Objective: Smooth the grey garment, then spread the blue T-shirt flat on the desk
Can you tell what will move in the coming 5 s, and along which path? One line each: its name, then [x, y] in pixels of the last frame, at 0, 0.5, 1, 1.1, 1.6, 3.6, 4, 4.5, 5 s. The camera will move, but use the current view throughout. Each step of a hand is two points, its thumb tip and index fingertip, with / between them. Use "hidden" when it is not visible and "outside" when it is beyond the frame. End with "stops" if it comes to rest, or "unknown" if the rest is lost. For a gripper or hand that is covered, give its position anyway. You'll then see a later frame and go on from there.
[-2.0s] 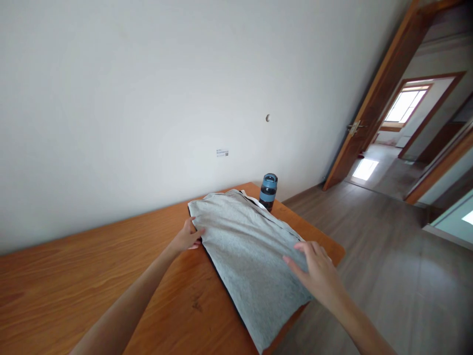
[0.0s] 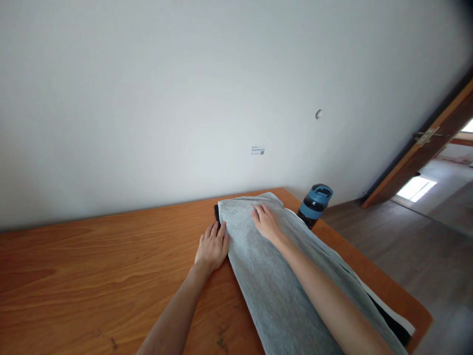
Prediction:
grey garment: [296, 281] [306, 284] [277, 308] stops
blue printed T-shirt: hidden hidden outside outside outside hidden outside outside [166, 253]
left hand: [226, 235]/[225, 223] [232, 244]/[233, 231] [175, 348]/[194, 322] outside/[132, 342] outside unknown
right hand: [253, 213]/[256, 205] [241, 229]/[248, 215] [228, 245]/[232, 233] [220, 256]/[224, 243] [120, 313]/[136, 305] outside outside/[63, 342] [24, 319]/[37, 319] [221, 213]/[212, 196]

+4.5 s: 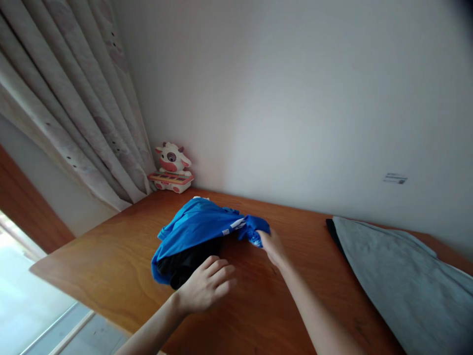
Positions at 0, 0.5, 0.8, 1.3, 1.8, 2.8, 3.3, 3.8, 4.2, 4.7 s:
blue printed T-shirt: [207, 229] [317, 229] [281, 263] [294, 254] [281, 252] [275, 276] [280, 279] [276, 299] [273, 298] [275, 294]
white garment: [172, 221] [172, 221] [172, 221] [215, 224] [164, 215] [169, 216] stops
black garment: [181, 267] [181, 267] [181, 267] [252, 261] [186, 247] [184, 253] stops
left hand: [227, 283]/[235, 283] [248, 273]/[251, 258] [255, 259]/[254, 245] [254, 252]/[256, 241] [178, 237]/[187, 229] [237, 231]/[233, 234] [262, 253]/[260, 241] [258, 253]/[248, 254] [260, 250]/[262, 248] [258, 238]/[257, 237]
right hand: [254, 226]/[252, 230] [419, 210]/[398, 199] [304, 258]/[309, 238] [320, 257]/[327, 251] [304, 263]/[307, 250] [307, 263]/[309, 252] [331, 250]/[325, 254] unknown

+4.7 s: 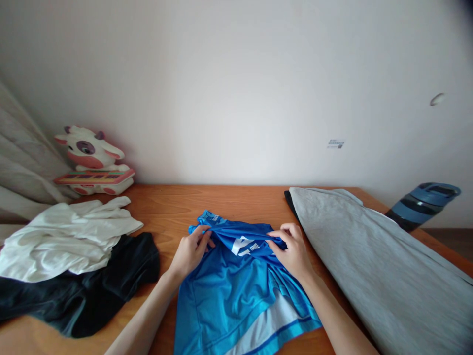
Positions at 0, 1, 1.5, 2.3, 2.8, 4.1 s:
blue printed T-shirt: [240, 281] [236, 280] [236, 282] [229, 278] [228, 279] [248, 301]
left hand: [211, 233]/[213, 230] [209, 226]/[211, 226] [214, 241]/[206, 254] [168, 219]/[163, 217] [197, 241]/[199, 222] [184, 272]/[201, 261]
right hand: [270, 237]/[268, 235] [267, 239]/[263, 235] [274, 240]/[283, 254] [269, 243]/[270, 231] [283, 235]/[277, 238] [338, 269]/[319, 259]

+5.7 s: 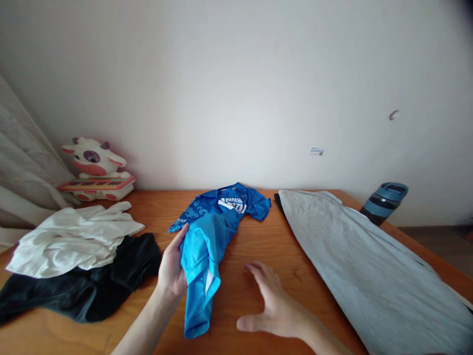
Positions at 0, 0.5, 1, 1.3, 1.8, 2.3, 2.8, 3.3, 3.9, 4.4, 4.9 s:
blue printed T-shirt: [214, 232] [222, 216] [222, 235] [228, 263] [225, 248] [230, 237] [227, 229] [230, 233] [227, 243] [229, 237] [230, 234]
right hand: [238, 323]/[242, 264] [264, 229]/[261, 221] [296, 247]/[276, 240] [312, 284]/[296, 292] [314, 260]/[310, 270] [284, 252]/[283, 248] [294, 234]/[293, 222] [296, 230]/[302, 238] [288, 264]/[286, 255] [302, 233]/[304, 242] [296, 233]/[294, 221]

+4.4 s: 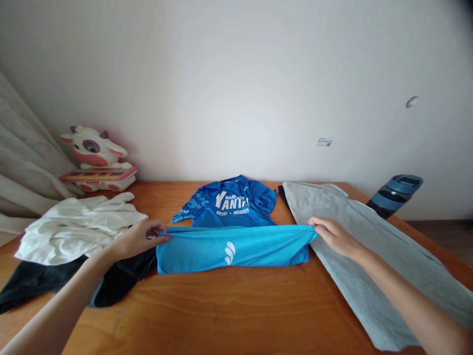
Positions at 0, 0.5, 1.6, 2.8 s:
blue printed T-shirt: [233, 229] [234, 225] [237, 267] [231, 253]
left hand: [172, 238]/[166, 236] [167, 228]/[163, 217] outside [167, 197]/[167, 195]
right hand: [308, 225]/[310, 234] [303, 225]/[300, 213] [348, 343]/[346, 347] [284, 251]/[285, 246]

